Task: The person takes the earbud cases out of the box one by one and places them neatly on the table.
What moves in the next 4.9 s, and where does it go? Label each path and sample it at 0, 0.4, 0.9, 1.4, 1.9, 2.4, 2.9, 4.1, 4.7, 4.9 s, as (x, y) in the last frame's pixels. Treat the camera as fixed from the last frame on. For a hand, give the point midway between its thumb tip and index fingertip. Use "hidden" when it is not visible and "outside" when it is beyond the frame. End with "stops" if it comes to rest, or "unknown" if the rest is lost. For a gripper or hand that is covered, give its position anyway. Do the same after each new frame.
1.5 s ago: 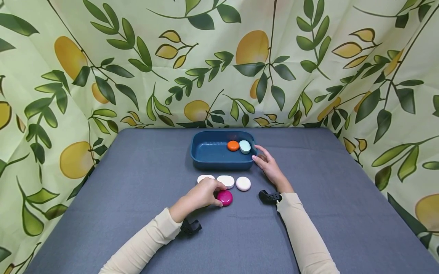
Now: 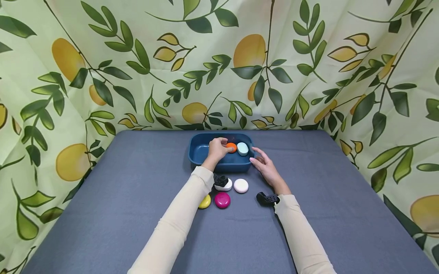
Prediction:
round orange earbud case: (231, 148) (231, 148) (231, 148) (231, 148) (232, 147) (232, 147) (236, 156) (243, 197) (241, 201) (241, 201)
left hand: (232, 144) (233, 145) (233, 148) (233, 147) (233, 147) (234, 147) (237, 156) (245, 199) (245, 203) (244, 203)

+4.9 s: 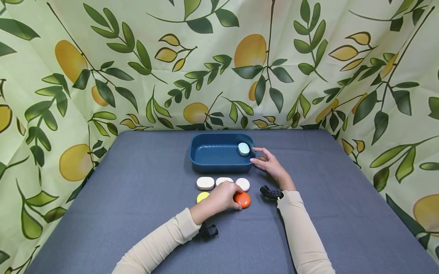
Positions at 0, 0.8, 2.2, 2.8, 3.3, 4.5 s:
left hand: (246, 203) (247, 175) (247, 148) stops

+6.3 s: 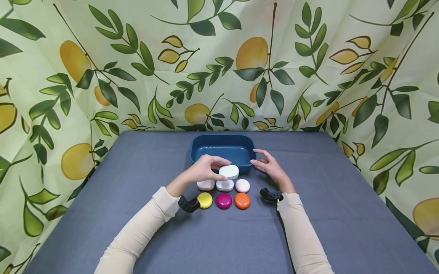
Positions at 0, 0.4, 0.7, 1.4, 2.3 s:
oval mint earbud case: (228, 172) (220, 187) (211, 203) (205, 219) (205, 218)
left hand: (231, 173) (222, 189) (213, 206) (206, 223) (188, 142)
right hand: (255, 156) (255, 156) (255, 156) (255, 156) (268, 135)

